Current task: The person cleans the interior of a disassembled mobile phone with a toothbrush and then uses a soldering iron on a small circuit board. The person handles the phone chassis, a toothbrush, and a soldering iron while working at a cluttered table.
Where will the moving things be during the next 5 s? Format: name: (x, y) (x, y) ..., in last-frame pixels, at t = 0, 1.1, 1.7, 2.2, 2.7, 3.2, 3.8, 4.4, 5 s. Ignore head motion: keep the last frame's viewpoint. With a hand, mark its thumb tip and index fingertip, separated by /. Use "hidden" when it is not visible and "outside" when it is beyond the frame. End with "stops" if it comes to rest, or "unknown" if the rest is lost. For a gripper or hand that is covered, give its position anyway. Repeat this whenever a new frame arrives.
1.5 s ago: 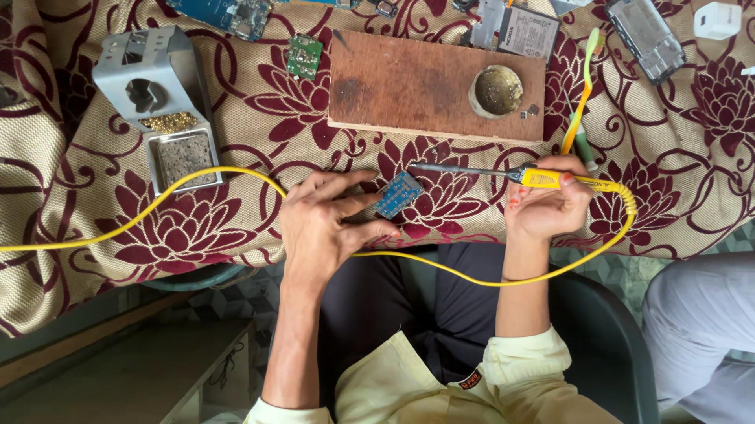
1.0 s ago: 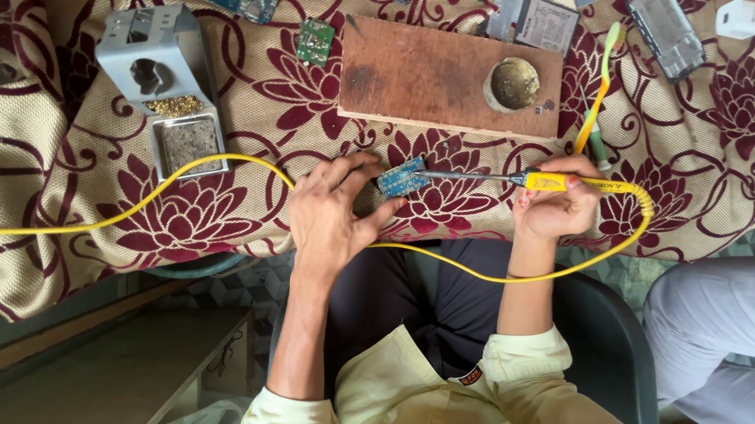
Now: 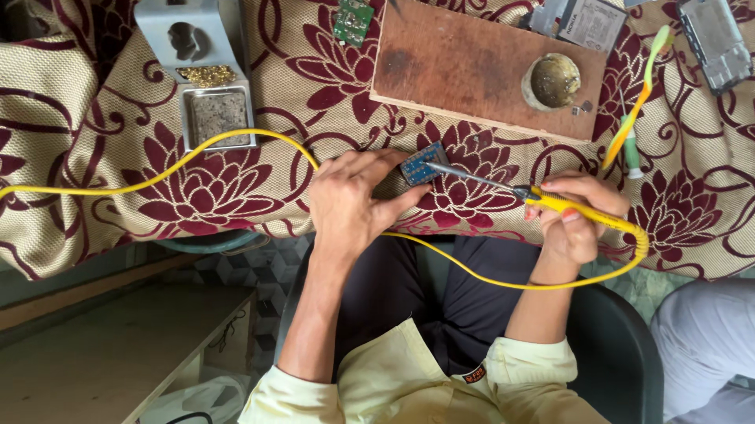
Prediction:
yellow soldering iron: (538, 197) (548, 193) (547, 188) (550, 191) (553, 193) (556, 196) (547, 199) (590, 204) (529, 221)
small blue circuit board: (423, 164) (425, 155) (427, 155) (427, 155) (434, 167) (434, 164) (440, 166) (444, 159) (407, 180)
left hand: (425, 190)/(399, 160) (424, 211)/(399, 146) (423, 187)/(393, 150) (371, 144)/(379, 155) (417, 199)/(413, 157) (397, 167)/(398, 153) (412, 166)/(399, 148) (425, 183)/(415, 153) (382, 204)/(398, 188)
right hand: (571, 212)/(551, 186) (585, 187)/(560, 185) (570, 192)/(558, 177) (573, 193)/(559, 180) (580, 194)/(564, 182) (584, 196)/(566, 185) (575, 203)/(560, 191) (630, 203)/(599, 194) (564, 217)/(536, 212)

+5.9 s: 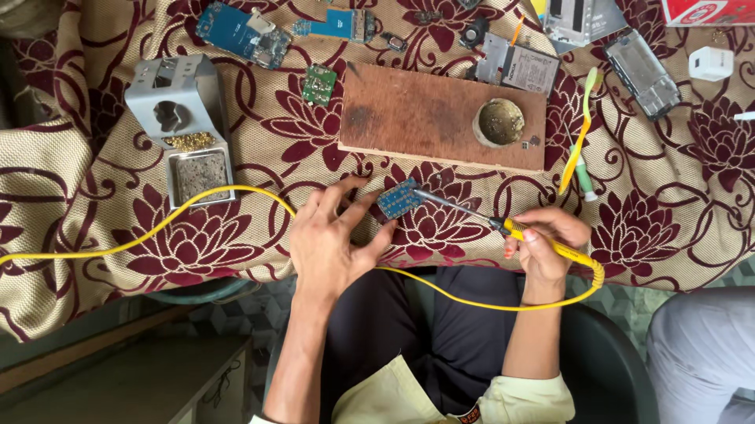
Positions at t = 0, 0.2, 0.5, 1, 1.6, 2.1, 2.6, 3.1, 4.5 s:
yellow soldering iron: (511, 228) (510, 225) (525, 211) (517, 219) (512, 228) (507, 230) (504, 233) (525, 230) (501, 220)
left hand: (391, 223)/(374, 195) (398, 235)/(367, 191) (276, 288)/(356, 217) (351, 248)/(367, 228) (400, 224)/(384, 194) stops
right hand: (532, 230)/(524, 217) (531, 228)/(523, 217) (548, 215)/(536, 208) (539, 220)/(525, 215) (533, 229)/(525, 219) (526, 233)/(520, 218) (520, 240)/(512, 218) (547, 233)/(530, 217) (531, 229)/(520, 217)

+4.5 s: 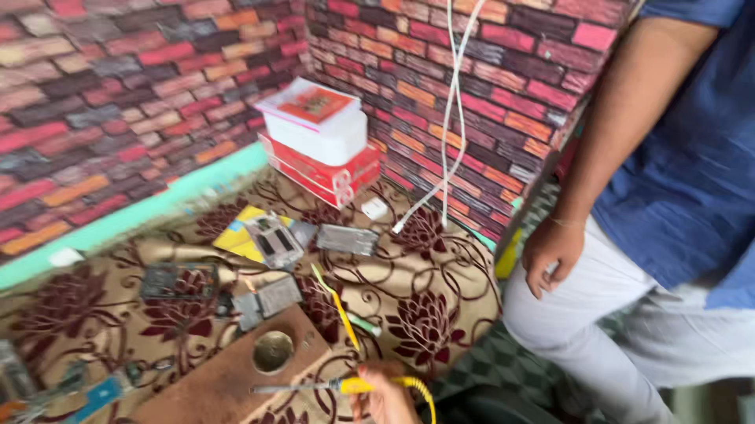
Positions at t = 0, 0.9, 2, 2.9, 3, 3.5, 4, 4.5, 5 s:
yellow soldering iron: (347, 385) (330, 386) (278, 402) (278, 406) (278, 406) (277, 402) (279, 400) (282, 396) (289, 396)
right hand: (369, 370)/(359, 368) (341, 371)/(331, 372) (298, 379)/(284, 388) (294, 382)/(283, 392) (293, 381)/(283, 392) (294, 378)/(284, 387) (297, 374)/(285, 387) (300, 372)/(289, 384) (306, 369)/(294, 382)

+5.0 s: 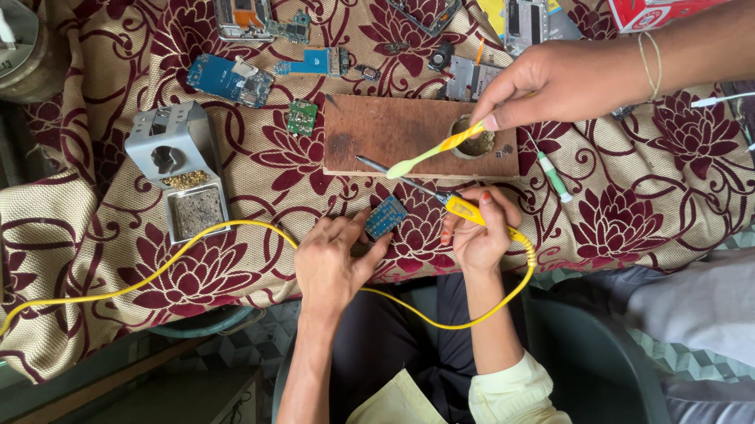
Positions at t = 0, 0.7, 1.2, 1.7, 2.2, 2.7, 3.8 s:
left hand: (386, 236)/(364, 209) (386, 235)/(363, 209) (388, 234)/(366, 207) (388, 233)/(366, 206) (389, 233)/(366, 209) (393, 234)/(367, 209) (374, 220)/(367, 216)

